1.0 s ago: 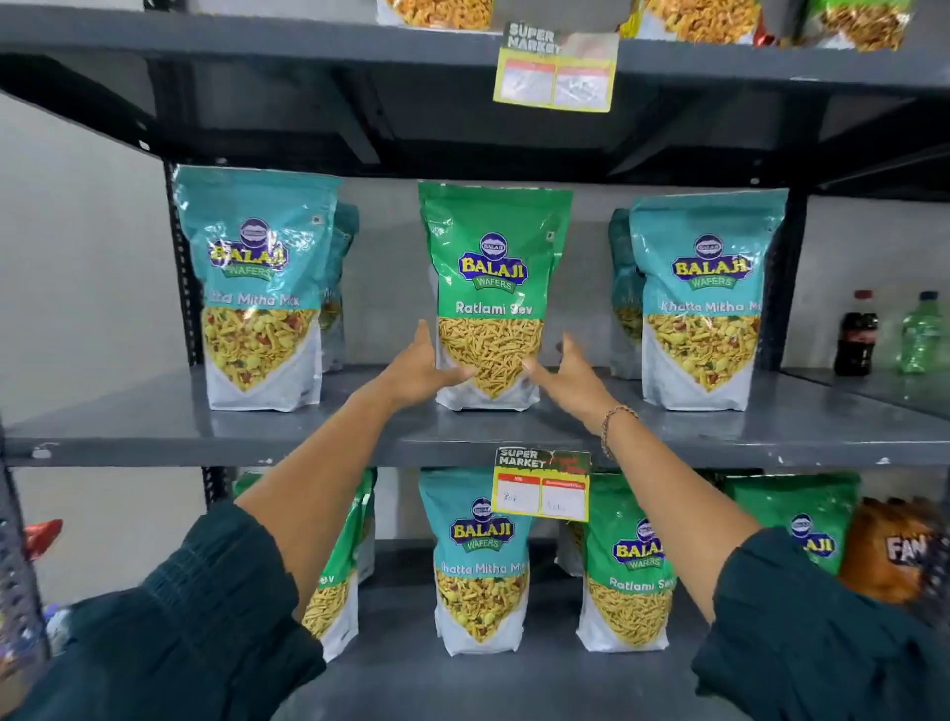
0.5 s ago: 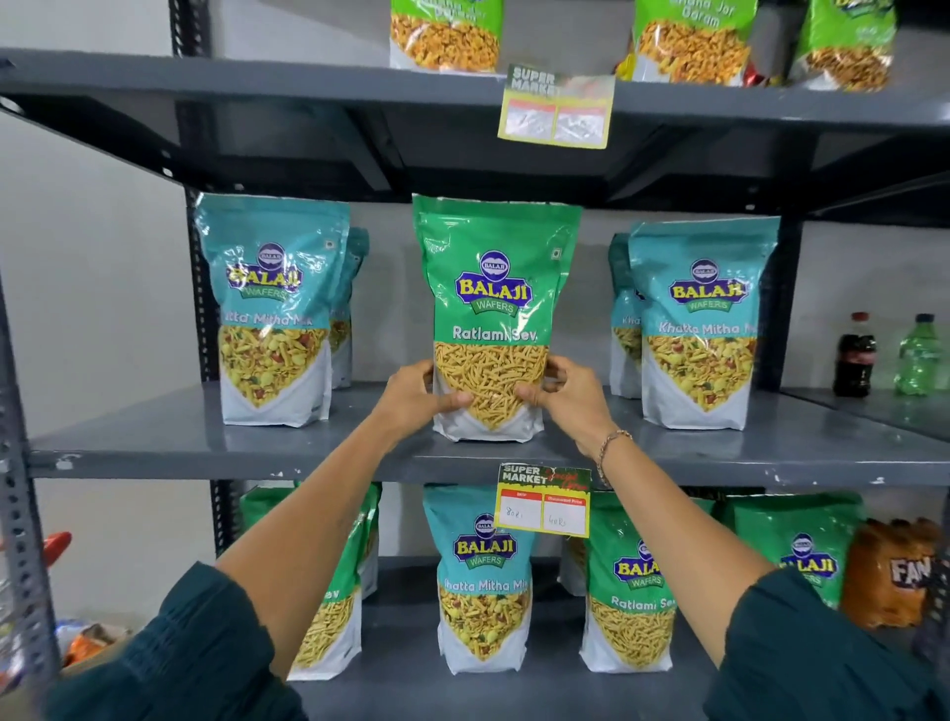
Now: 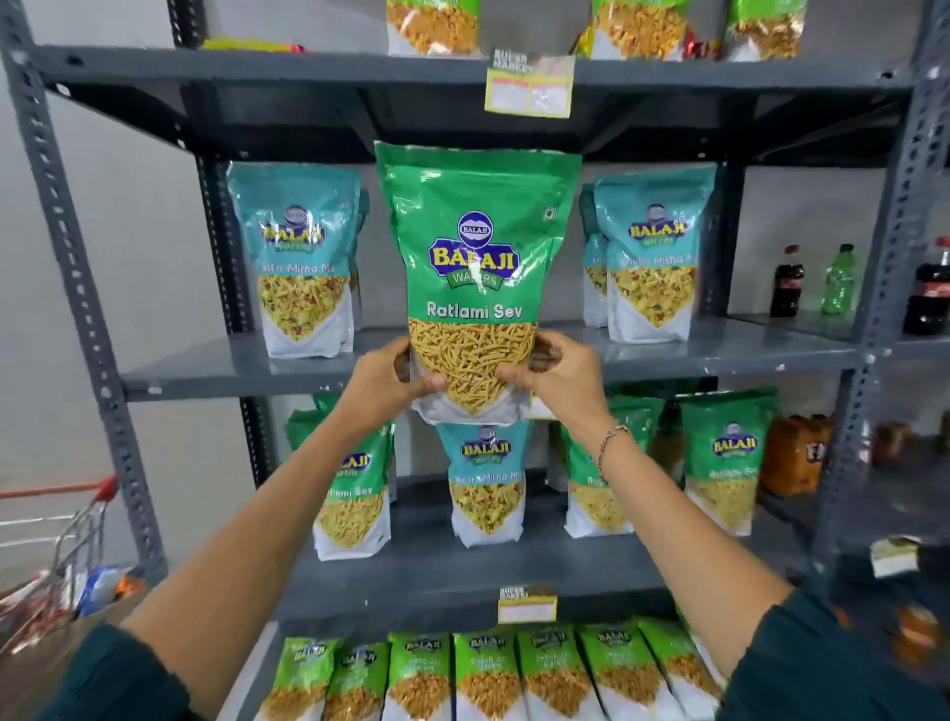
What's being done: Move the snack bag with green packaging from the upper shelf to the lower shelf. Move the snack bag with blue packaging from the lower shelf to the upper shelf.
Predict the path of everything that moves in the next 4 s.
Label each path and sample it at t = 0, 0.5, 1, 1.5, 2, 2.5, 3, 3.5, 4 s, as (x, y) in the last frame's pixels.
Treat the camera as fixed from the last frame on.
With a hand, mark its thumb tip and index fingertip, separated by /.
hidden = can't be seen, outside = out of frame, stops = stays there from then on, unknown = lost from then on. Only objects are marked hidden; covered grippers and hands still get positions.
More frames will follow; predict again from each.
green Balaji Ratlami Sev snack bag: (473, 285) (427, 464) (394, 484) stops
blue Balaji Khatta Mitha Mix snack bag: (485, 476) (485, 476) (485, 476) (485, 476) (485, 476) (485, 476) (500, 456) (551, 501) (548, 449)
left hand: (452, 386)/(436, 360) (418, 549)/(390, 509) (387, 551)/(359, 522) (383, 552)/(353, 523) (476, 541)/(469, 521) (478, 518)/(442, 504) (491, 530)/(472, 508) (528, 579)/(510, 543) (515, 542)/(485, 493)
right hand: (497, 371)/(513, 341) (449, 538)/(476, 495) (416, 538)/(435, 508) (411, 546)/(429, 518) (505, 542)/(491, 537) (501, 512)/(525, 497) (520, 530)/(535, 513) (567, 584)/(584, 561) (564, 540)/(586, 518)

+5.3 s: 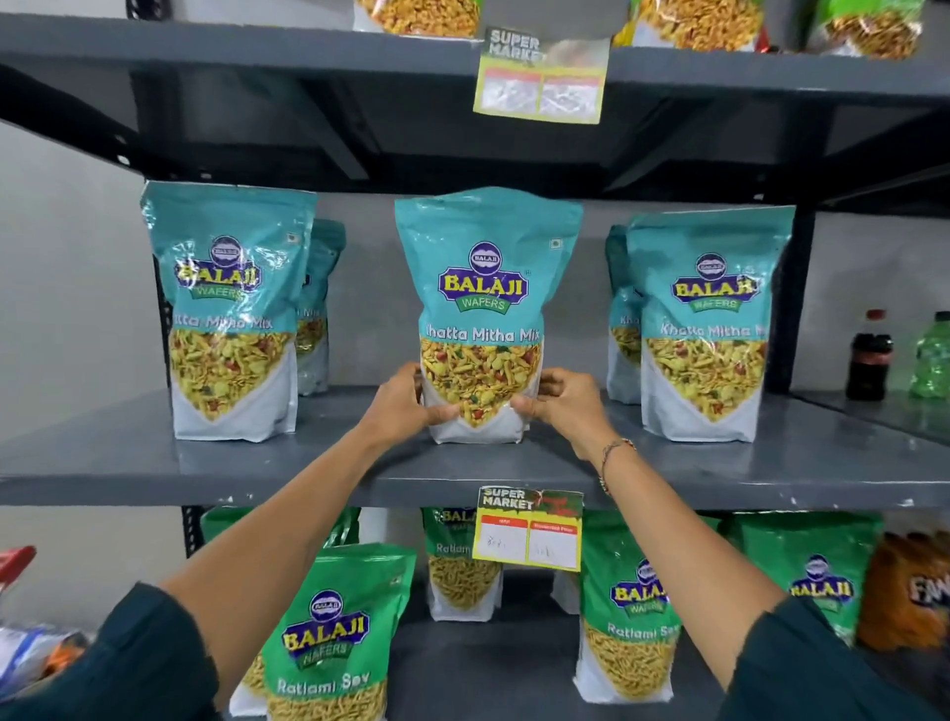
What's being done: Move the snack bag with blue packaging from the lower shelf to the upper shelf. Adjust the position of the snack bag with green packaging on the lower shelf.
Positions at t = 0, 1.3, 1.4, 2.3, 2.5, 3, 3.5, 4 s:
green Balaji Ratlami Sev snack bag: (330, 647) (330, 647) (330, 647) (330, 647) (330, 647) (407, 613) (468, 591) (469, 592)
blue Balaji Khatta Mitha Mix snack bag: (482, 315) (485, 323) (487, 404) stops
left hand: (461, 413)/(436, 379) (458, 384)/(425, 371) (442, 359)/(421, 354) (262, 706)/(245, 689) outside/(251, 699) (381, 703)/(350, 667) (448, 678)/(419, 643) (448, 681)/(419, 647)
right hand: (510, 402)/(520, 382) (535, 397)/(540, 386) (552, 379)/(554, 372) outside/(389, 715) outside/(403, 683) (432, 705)/(439, 664) (495, 677)/(502, 641) (498, 682)/(503, 646)

